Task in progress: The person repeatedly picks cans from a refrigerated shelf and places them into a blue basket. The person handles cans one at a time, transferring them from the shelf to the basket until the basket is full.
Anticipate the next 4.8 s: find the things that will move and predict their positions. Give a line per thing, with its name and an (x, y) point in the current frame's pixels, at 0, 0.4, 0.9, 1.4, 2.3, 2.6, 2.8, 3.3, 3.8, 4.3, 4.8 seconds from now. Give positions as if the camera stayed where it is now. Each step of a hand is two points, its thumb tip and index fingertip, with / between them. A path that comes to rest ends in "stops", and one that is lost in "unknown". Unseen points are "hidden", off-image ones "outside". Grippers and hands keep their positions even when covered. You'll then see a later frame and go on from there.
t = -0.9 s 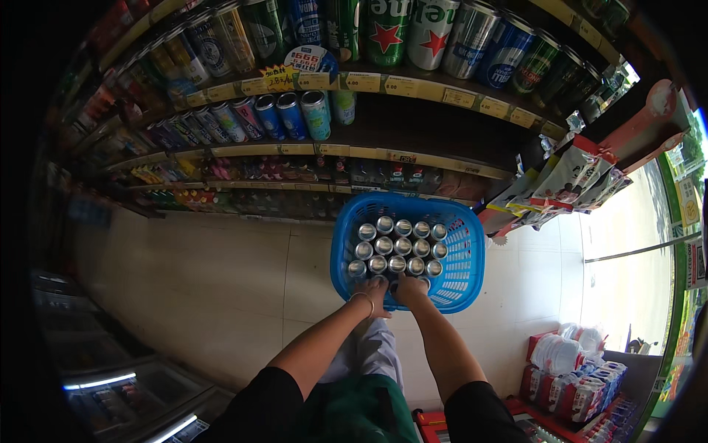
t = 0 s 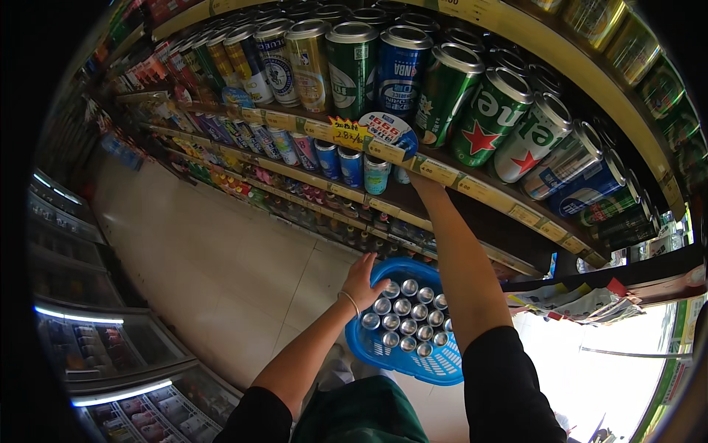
light green drink can: (403, 174) (416, 200) (379, 299) (362, 321) (342, 308) (351, 337) (349, 335) (355, 323) (335, 298) (364, 328) (444, 346)
dark wiping cloth: hidden (425, 218) (409, 300) (362, 330) (332, 347) (336, 328) (362, 304) (377, 324) (324, 351) (405, 326) hidden
left hand: (388, 281)/(373, 252) (392, 282)/(378, 252) (386, 328)/(380, 293) (370, 346)/(368, 318) (315, 287)/(353, 299) (338, 310)/(368, 319) (333, 310)/(368, 326) (359, 357)/(360, 315) (310, 288)/(347, 292) (353, 329)/(370, 318) (424, 363)/(428, 332)
right hand: (390, 159)/(407, 149) (411, 215)/(425, 184) (406, 303)/(414, 275) (371, 333)/(366, 310) (332, 369)/(316, 344) (339, 329)/(336, 304) (351, 317)/(357, 293) (369, 325)/(366, 296) (318, 362)/(311, 336) (406, 318)/(399, 303) (435, 363)/(455, 345)

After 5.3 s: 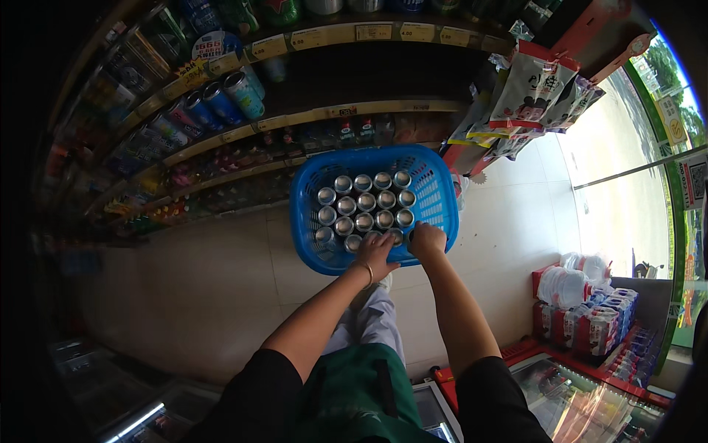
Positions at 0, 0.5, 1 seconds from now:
light green drink can: (414, 236) (404, 199) hidden
left hand: (397, 267)/(392, 236) (371, 241)/(361, 214) (310, 144)/(291, 129)
right hand: (416, 238)/(419, 233) (392, 209)/(404, 200) (296, 85)/(304, 64)

